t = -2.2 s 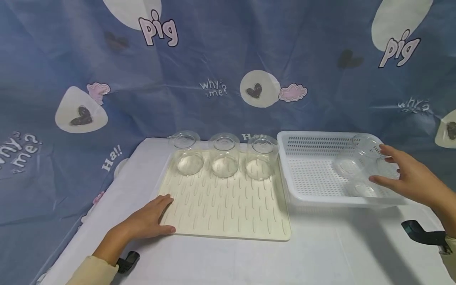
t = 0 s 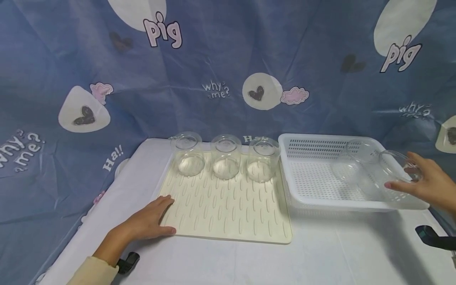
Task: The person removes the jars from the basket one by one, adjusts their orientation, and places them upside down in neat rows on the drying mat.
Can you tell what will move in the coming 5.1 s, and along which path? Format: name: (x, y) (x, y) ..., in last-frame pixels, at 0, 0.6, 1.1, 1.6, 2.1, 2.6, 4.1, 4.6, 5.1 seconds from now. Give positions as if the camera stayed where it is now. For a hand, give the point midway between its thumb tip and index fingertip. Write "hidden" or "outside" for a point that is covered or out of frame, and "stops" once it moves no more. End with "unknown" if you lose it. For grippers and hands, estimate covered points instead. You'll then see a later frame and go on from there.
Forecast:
clear plastic jar: (384, 177) (382, 169) (369, 158) (353, 154) (331, 143) (296, 152) (254, 183) (244, 188) (239, 194)
right hand: (392, 168) (387, 162) (371, 150) (354, 147) (333, 137) (294, 145) (245, 172) (237, 179) (232, 188)

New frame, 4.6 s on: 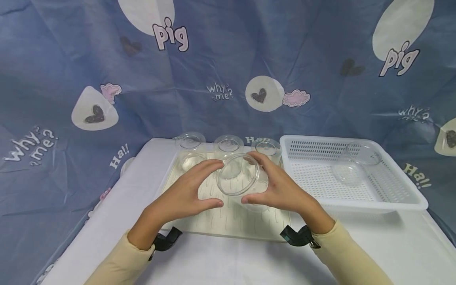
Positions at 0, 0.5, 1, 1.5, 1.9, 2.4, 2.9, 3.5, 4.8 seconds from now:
clear plastic jar: (246, 184) (241, 190) (242, 191) (242, 192) (238, 189) (239, 188) (243, 181) (245, 180) (249, 184)
left hand: (218, 183) (231, 186) (232, 187) (233, 188) (225, 185) (222, 180) (221, 172) (220, 173) (208, 190)
right hand: (239, 176) (235, 184) (236, 187) (235, 189) (239, 191) (251, 192) (255, 183) (255, 182) (263, 183)

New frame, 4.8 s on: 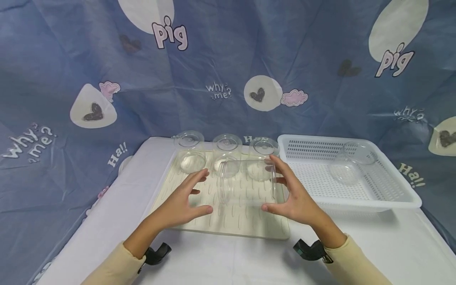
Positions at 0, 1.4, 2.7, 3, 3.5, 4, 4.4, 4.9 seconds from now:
clear plastic jar: (247, 182) (253, 177) (241, 178) (233, 176) (216, 174) (200, 176) (194, 179) (193, 181)
left hand: (206, 188) (167, 215) stops
right hand: (261, 182) (259, 173) (237, 172) (229, 168) (212, 164) (194, 168) (187, 170) (185, 173)

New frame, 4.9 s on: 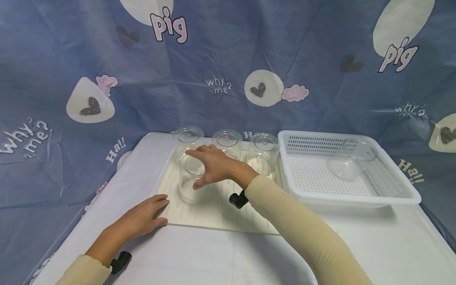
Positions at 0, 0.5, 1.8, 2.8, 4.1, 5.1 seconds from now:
right hand: (185, 169) (183, 172) (181, 173) (227, 166) (343, 149) (361, 153)

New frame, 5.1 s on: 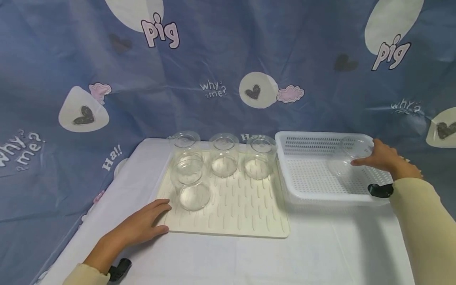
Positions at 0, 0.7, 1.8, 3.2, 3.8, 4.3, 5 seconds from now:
clear plastic jar: (351, 157) (349, 156) (355, 148) (327, 164) (276, 187) (255, 207) (254, 208)
left hand: (167, 219) (166, 219) (166, 219) (160, 183) (233, 193) (248, 204) (249, 204)
right hand: (358, 152) (353, 152) (361, 141) (326, 156) (278, 180) (249, 201) (244, 202)

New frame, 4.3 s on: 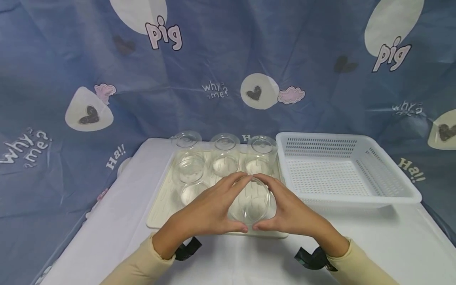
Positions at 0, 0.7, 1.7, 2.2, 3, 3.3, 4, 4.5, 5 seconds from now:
clear plastic jar: (253, 205) (252, 206) (249, 190) (249, 183) (267, 179) (273, 176) (264, 177) (262, 179) (261, 182)
left hand: (247, 202) (248, 203) (233, 184) (226, 176) (197, 201) (165, 204) (168, 213) stops
right hand: (248, 200) (243, 201) (260, 193) (262, 188) (280, 183) (285, 179) (274, 178) (266, 176) (258, 176)

